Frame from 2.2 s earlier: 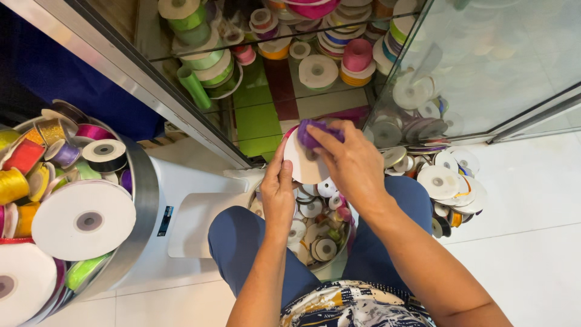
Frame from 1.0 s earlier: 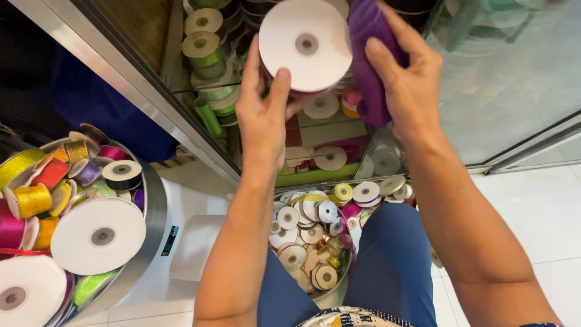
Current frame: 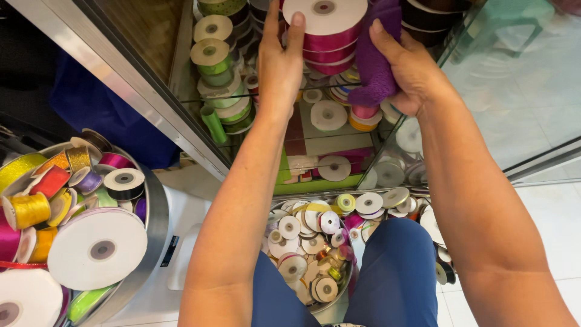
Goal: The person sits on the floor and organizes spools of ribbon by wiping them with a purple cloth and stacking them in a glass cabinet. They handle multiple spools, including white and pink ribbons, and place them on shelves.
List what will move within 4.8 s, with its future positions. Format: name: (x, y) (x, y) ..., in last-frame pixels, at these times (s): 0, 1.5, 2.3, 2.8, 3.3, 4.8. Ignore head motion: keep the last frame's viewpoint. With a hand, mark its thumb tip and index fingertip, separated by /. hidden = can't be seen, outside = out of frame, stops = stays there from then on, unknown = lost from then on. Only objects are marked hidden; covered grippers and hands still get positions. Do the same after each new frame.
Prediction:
purple cloth: (375, 59) (280, 20) (330, 135) (333, 214) (324, 220) (328, 210)
stack of magenta ribbon spools: (329, 58) outside hidden hidden hidden hidden
left hand: (297, 20)/outside (230, 1)/outside (292, 120)/(294, 96) (313, 227)/(311, 223) (275, 255)/(273, 256) (289, 243)/(275, 237)
right hand: (374, 25)/(369, 28) outside (312, 104)/(320, 101) (323, 217)/(325, 196) (322, 223)/(320, 207) (326, 210)/(326, 195)

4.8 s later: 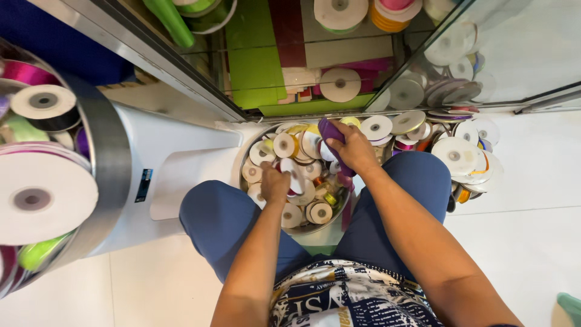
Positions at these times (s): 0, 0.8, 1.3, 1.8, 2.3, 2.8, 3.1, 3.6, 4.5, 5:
purple cloth: (332, 141) (323, 154) (327, 131) (341, 129) (315, 148) (333, 102) (308, 128) (322, 91) outside (389, 9)
white spool of magenta ribbon: (290, 177) (304, 137) (315, 142) (312, 136) (302, 121) (314, 123) (301, 106) (307, 106) outside hidden
left hand: (286, 173)/(271, 167) (287, 149)/(272, 131) (299, 153)/(284, 129) (291, 150)/(275, 125) (279, 137)/(263, 111) (292, 136)/(276, 107) (277, 126)/(261, 96) (287, 125)/(267, 90) outside outside
right hand: (330, 140)/(331, 122) (324, 166)/(319, 142) (327, 151)/(324, 124) (342, 149)/(337, 122) (323, 165)/(311, 141) (335, 126)/(329, 93) (316, 149)/(301, 121) (328, 115)/(316, 79) outside unknown

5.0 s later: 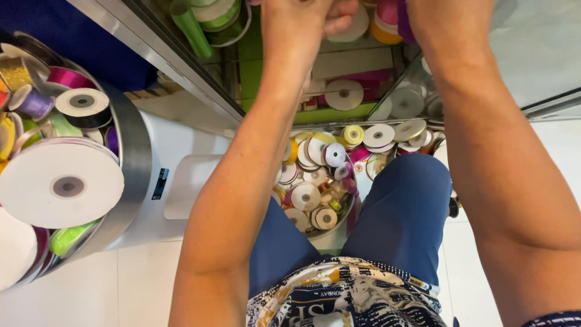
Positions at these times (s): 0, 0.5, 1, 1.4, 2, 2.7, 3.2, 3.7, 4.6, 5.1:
purple cloth: (383, 12) (382, 44) (340, 139) (337, 140) (337, 139) (331, 121) (349, 117) (324, 124) (330, 127) (346, 85)
white spool of dark pink ribbon: hidden hidden (316, 151) (316, 151) (319, 154) (318, 127) (317, 120) (320, 112) (316, 103) (326, 101)

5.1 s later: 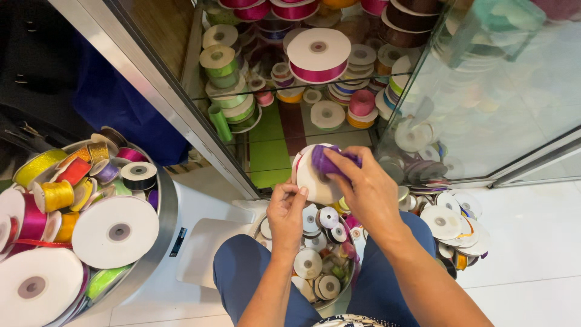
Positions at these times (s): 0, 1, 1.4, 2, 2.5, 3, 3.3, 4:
purple cloth: (330, 161) (310, 173) (339, 140) (364, 66) (360, 68) (358, 65) (357, 61) (370, 19)
white spool of magenta ribbon: (319, 53) (319, 53) (319, 53) (319, 53) (319, 53) (317, 51) (318, 49) outside
white spool of dark pink ribbon: (318, 174) (311, 157) (304, 132) (318, 41) (316, 37) (315, 32) (313, 30) outside
left hand: (303, 190)/(298, 193) (294, 179)/(291, 184) (285, 154)/(281, 159) (298, 48)/(297, 54) (289, 36)/(288, 42) (333, 59)/(279, 12) (331, 74)/(296, 13) (346, 25)/outside
right hand: (332, 177)/(326, 155) (320, 189)/(305, 168) (337, 155)/(330, 128) (360, 49)/(370, 24) (357, 39)/(361, 34) (360, 34)/(361, 34) (357, 31)/(357, 28) outside

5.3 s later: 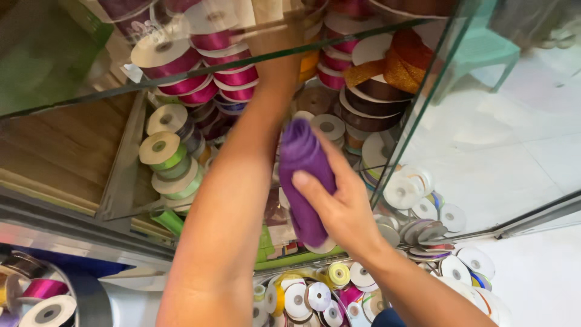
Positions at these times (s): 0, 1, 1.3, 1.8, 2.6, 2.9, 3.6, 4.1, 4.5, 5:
purple cloth: (305, 180) (379, 268) (378, 273) (375, 276) (399, 276) (410, 278) (355, 280) (310, 314) outside outside
roll of sheer hot pink ribbon: (350, 294) (350, 294) (350, 294) (350, 294) (350, 294) (351, 290) (310, 288) outside outside outside
right hand: (297, 175)/(311, 128) (366, 266)/(366, 230) (362, 276)/(365, 246) (362, 281)/(366, 253) (388, 275)/(395, 249) (397, 274)/(404, 249) (351, 288)/(351, 263) (313, 326)/(303, 302) (297, 326)/(283, 310) outside/(273, 311)

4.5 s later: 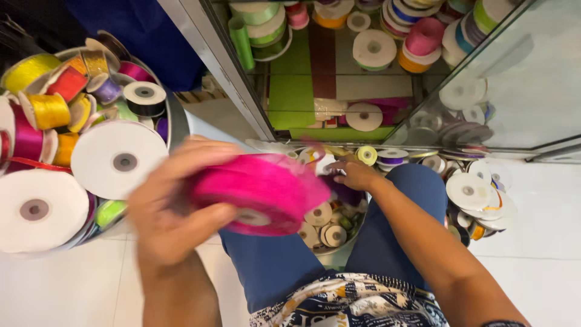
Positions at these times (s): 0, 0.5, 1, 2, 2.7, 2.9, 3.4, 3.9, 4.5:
roll of sheer hot pink ribbon: (254, 193) (331, 161) (315, 154) (322, 141) (330, 147) (323, 137) (332, 155) (322, 137) (332, 157)
left hand: (229, 213)/(222, 155) (325, 175)/(328, 124) (315, 162)/(315, 127) (308, 140)/(297, 107) (317, 138)/(315, 111) (301, 127)/(299, 104) (331, 149)/(327, 114) (299, 126)/(299, 105) (333, 146)/(328, 114)
right hand: (336, 178)/(325, 165) (373, 159)/(366, 119) (350, 177)/(355, 101) (331, 164)/(355, 144) (340, 161)/(354, 133) (335, 160)/(357, 135) (339, 155)/(344, 138) (334, 163)/(350, 135) (338, 157)/(340, 135)

